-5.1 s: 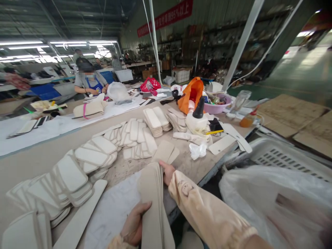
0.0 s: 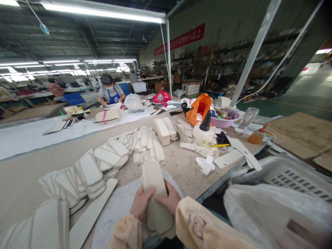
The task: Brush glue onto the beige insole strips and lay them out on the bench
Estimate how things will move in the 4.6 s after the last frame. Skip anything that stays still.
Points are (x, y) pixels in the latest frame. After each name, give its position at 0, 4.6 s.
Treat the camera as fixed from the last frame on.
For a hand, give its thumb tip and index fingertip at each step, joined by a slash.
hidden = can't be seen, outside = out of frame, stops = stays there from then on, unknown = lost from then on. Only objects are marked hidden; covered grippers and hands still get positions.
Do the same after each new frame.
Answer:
stack of beige insole strips: (156, 197) (166, 184)

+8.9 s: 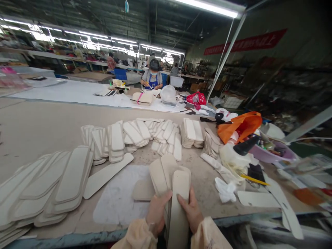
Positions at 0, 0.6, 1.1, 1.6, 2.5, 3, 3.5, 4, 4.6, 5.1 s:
fanned bundle of beige insole strips: (175, 201) (180, 204) (181, 205) (187, 209) (193, 210) (190, 209) (191, 207) (191, 207) (191, 215) (192, 221)
small bunch of beige insole strips: hidden hidden hidden (168, 181) (157, 157) (153, 160) (151, 161) (152, 160) (145, 166) (145, 166)
left hand: (172, 191)/(172, 184) (177, 190)/(173, 180) (176, 189)/(174, 182) (174, 187)/(173, 180) (152, 168)/(156, 154) unknown
right hand: (181, 195)/(188, 181) (187, 193)/(191, 182) (184, 196)/(187, 188) (201, 189)/(187, 185) (205, 188)/(193, 189) (202, 190)/(192, 189) (202, 188)/(193, 187) (200, 189)/(192, 185) (197, 196)/(192, 189) (200, 194)/(187, 190)

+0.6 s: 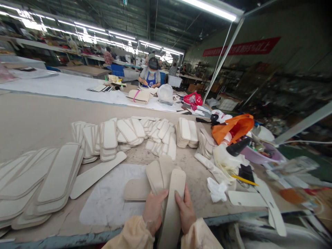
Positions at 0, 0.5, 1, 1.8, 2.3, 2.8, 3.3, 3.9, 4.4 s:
fanned bundle of beige insole strips: (171, 204) (173, 205) (178, 209) (184, 210) (181, 209) (182, 207) (182, 207) (181, 215) (182, 220)
small bunch of beige insole strips: hidden hidden (160, 180) (149, 156) (145, 159) (144, 160) (145, 159) (136, 165) (136, 165)
left hand: (169, 189)/(166, 180) (168, 188)/(166, 181) (166, 186)/(165, 180) (144, 168)/(149, 153) unknown
right hand: (178, 193)/(184, 182) (176, 196)/(180, 187) (193, 189)/(180, 185) (197, 188)/(186, 189) (194, 189)/(184, 188) (194, 188)/(185, 187) (192, 189)/(185, 185) (189, 196)/(184, 188) (192, 194)/(179, 190)

